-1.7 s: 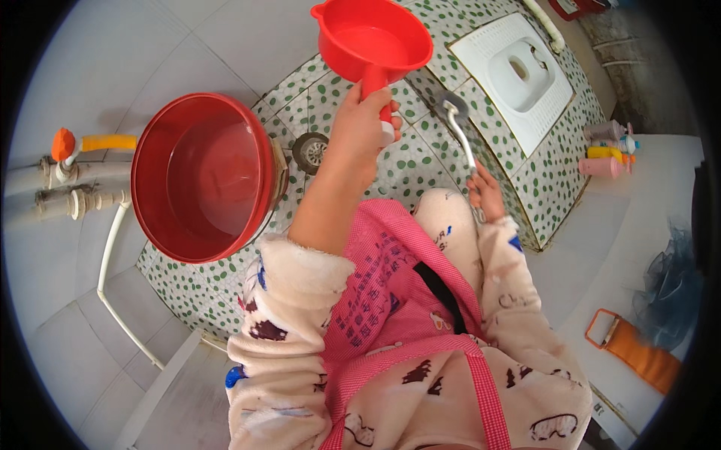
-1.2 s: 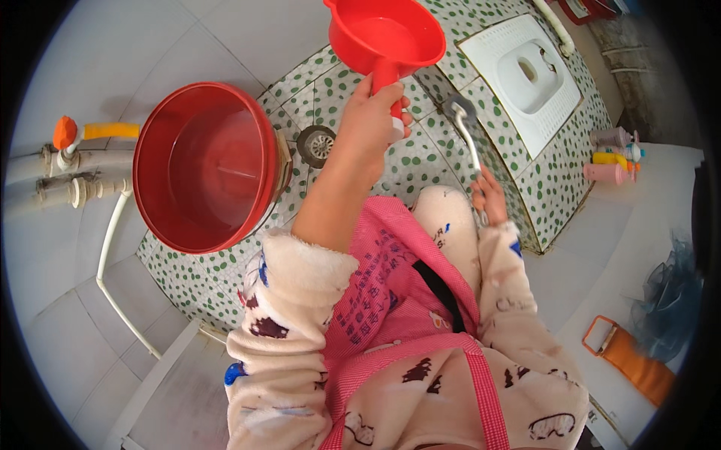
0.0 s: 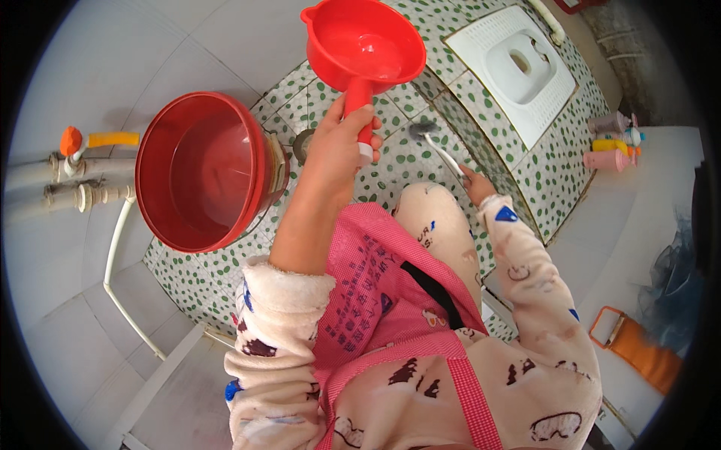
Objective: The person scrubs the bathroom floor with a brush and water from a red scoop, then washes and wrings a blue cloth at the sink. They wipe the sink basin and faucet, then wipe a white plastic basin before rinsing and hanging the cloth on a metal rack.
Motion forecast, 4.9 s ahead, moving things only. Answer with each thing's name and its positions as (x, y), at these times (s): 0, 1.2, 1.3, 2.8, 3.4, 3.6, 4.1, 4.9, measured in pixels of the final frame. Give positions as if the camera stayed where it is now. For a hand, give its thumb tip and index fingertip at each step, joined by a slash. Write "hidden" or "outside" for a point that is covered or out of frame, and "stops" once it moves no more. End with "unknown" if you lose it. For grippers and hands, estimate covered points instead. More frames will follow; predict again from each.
red plastic water scoop: (364, 53) (333, 68) (329, 58) (345, 48) (360, 55) (358, 47) (363, 48) (354, 70)
white-handled scrub brush: (440, 151) (412, 138) hidden (349, 172) (408, 143) (359, 185) (385, 163) (366, 163)
left hand: (369, 105)/(369, 99) (345, 116)/(349, 106) (345, 106)/(347, 96) (335, 97)/(339, 93) (340, 101)/(346, 103) (345, 99)/(350, 98) (370, 91)/(375, 93) (361, 114)/(359, 110)
right hand: (466, 181)/(458, 164) (444, 169)/(431, 146) (413, 205)/(402, 179) (393, 187)/(394, 167) (405, 186)/(406, 166) (399, 187)/(400, 168) (404, 176)/(399, 157) (393, 156)/(394, 147)

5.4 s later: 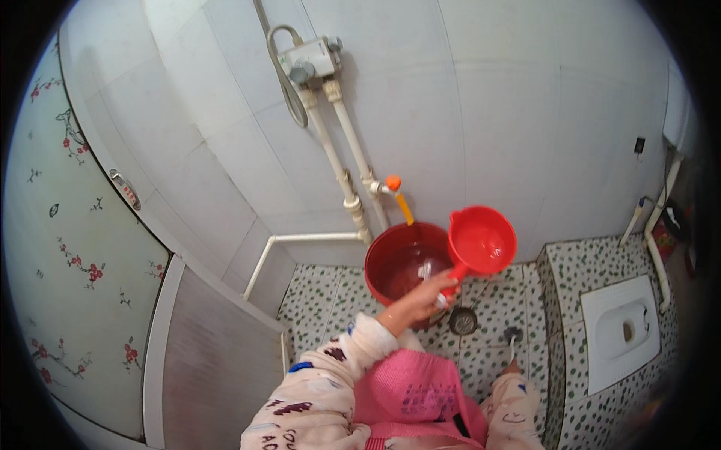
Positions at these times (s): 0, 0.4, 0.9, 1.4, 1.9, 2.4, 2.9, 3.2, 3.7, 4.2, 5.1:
red plastic water scoop: (479, 244) (504, 273) (541, 330) (564, 339) (567, 333) (557, 319) (556, 323) (557, 322) (558, 316) (434, 247) (396, 271)
white-handled scrub brush: (513, 348) (504, 344) (548, 402) outside outside outside outside (502, 444) (498, 437) (481, 353) (448, 350)
left hand: (454, 281)/(462, 271) (481, 304)/(485, 295) (523, 345)/(523, 343) (531, 362)/(545, 341) (523, 354)/(542, 333) (518, 346)/(529, 325) (516, 347)/(527, 327) (517, 346)/(528, 326) (517, 341)/(527, 321) (398, 294)/(401, 268) (372, 298)/(376, 278)
right hand: (505, 367)/(509, 361) (500, 362)/(498, 355) (524, 437)/(540, 424) outside outside outside outside outside outside (503, 379)/(495, 366) (455, 376)/(456, 362)

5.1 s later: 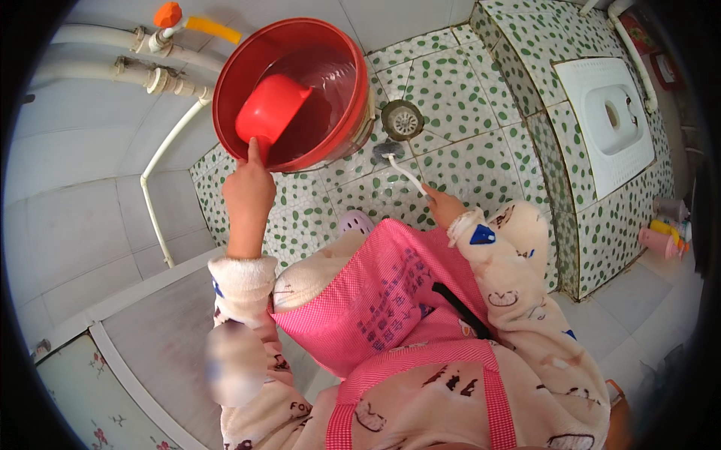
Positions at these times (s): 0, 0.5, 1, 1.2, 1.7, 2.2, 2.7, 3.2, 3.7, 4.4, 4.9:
red plastic water scoop: (270, 112) (299, 115) (223, 160) (196, 208) (271, 256) (348, 266) (360, 270) (424, 273) (433, 247) (440, 243) (468, 266)
white-handled scrub brush: (406, 172) (447, 132) (439, 134) (447, 153) (454, 160) (481, 217) (444, 301) (492, 303) (499, 233) (467, 263) (526, 253)
left hand: (262, 170)/(250, 141) (259, 151)/(272, 154) (220, 267)/(229, 226) (218, 314)/(217, 268) (275, 327)/(269, 294) (320, 304)/(330, 279) (327, 311)/(336, 282) (382, 304)/(397, 276) (395, 299)/(400, 263) (405, 300)/(406, 261) (421, 316)/(433, 278)
right hand: (431, 204)/(423, 183) (470, 179)/(466, 157) (474, 164)/(462, 146) (481, 175)/(469, 160) (486, 190)/(474, 169) (516, 262)/(510, 236) (478, 332)/(475, 316) (490, 357)/(489, 344) (501, 270)/(505, 257) (493, 303)/(496, 295) (509, 282)/(506, 277)

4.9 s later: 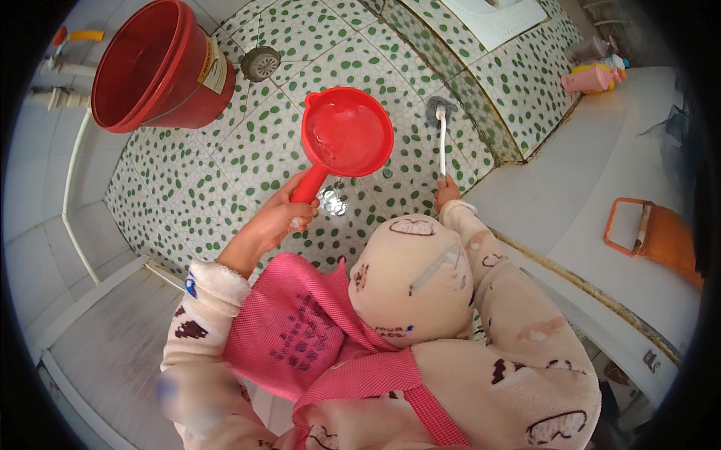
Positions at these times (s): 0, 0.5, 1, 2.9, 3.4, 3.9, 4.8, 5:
red plastic water scoop: (345, 137) (345, 137) (349, 140) (160, 188) (154, 206) (143, 219) (139, 211) (146, 211)
white-handled scrub brush: (443, 143) (438, 154) (418, 175) (309, 89) (332, 109) (336, 120) (283, 172) (337, 68)
left hand: (312, 215)/(316, 173) (316, 214)/(320, 173) (318, 213)/(322, 171) (195, 268)/(187, 237) (187, 289)/(182, 252) (183, 299)/(175, 265) (177, 284)/(170, 251) (180, 283)/(174, 250)
right hand: (438, 180)/(435, 178) (435, 198)/(431, 205) (433, 219)/(430, 226) (340, 124)/(340, 123) (365, 117)/(374, 117) (370, 133)/(379, 132) (333, 161)/(333, 158) (368, 101)/(366, 102)

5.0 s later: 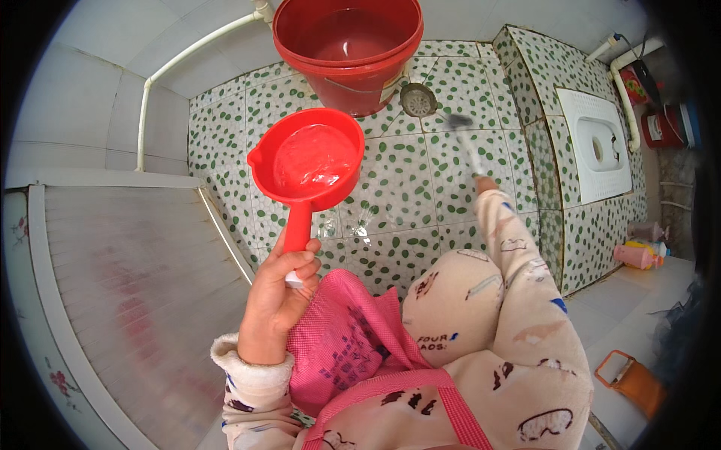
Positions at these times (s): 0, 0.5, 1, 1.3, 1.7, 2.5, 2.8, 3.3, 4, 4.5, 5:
red plastic water scoop: (308, 166) (315, 164) (313, 161) (327, 166) (331, 159) (357, 154) (355, 155) (372, 157) (374, 178) (370, 197) (441, 307)
white-handled scrub brush: (470, 148) (423, 177) (496, 181) (493, 188) (493, 188) (493, 188) (493, 188) (491, 200) (436, 228) (461, 245) (503, 275)
left hand: (309, 258)/(304, 220) (316, 246)/(313, 213) (321, 230)/(319, 198) (325, 245)/(322, 211) (327, 271)/(315, 223) (347, 251)/(333, 208) (343, 253)/(332, 210) (355, 230)/(345, 196) (385, 254)/(372, 218) (405, 299)/(376, 252) (434, 414)/(423, 357)
right hand: (472, 187)/(470, 186) (443, 207)/(449, 212) (495, 205)/(497, 208) (460, 176)/(458, 168) (427, 145)/(422, 136) (426, 141)/(419, 137) (426, 146)/(424, 144) (483, 245)/(492, 234) (464, 225)/(463, 215) (461, 202)/(457, 192) (511, 322)/(516, 299)

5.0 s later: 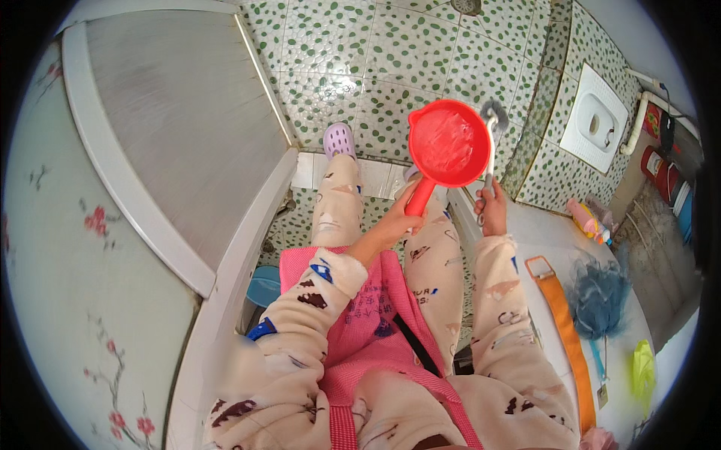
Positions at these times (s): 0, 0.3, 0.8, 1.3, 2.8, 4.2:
red plastic water scoop: (447, 148) (437, 218) (386, 247) (348, 244) (345, 224) (304, 231)
white-handled scrub brush: (491, 150) (480, 184) (439, 238) (425, 253) (377, 230) (343, 225)
left hand: (423, 225)/(422, 182) (408, 286)/(409, 243) (368, 301)/(365, 267) (348, 284)/(341, 258) (349, 265)/(340, 244) (319, 269)/(307, 251)
right hand: (483, 188)/(490, 176) (467, 214)/(470, 203) (441, 263)/(444, 252) (423, 267)/(427, 256) (384, 254)/(384, 240) (361, 241)/(358, 228)

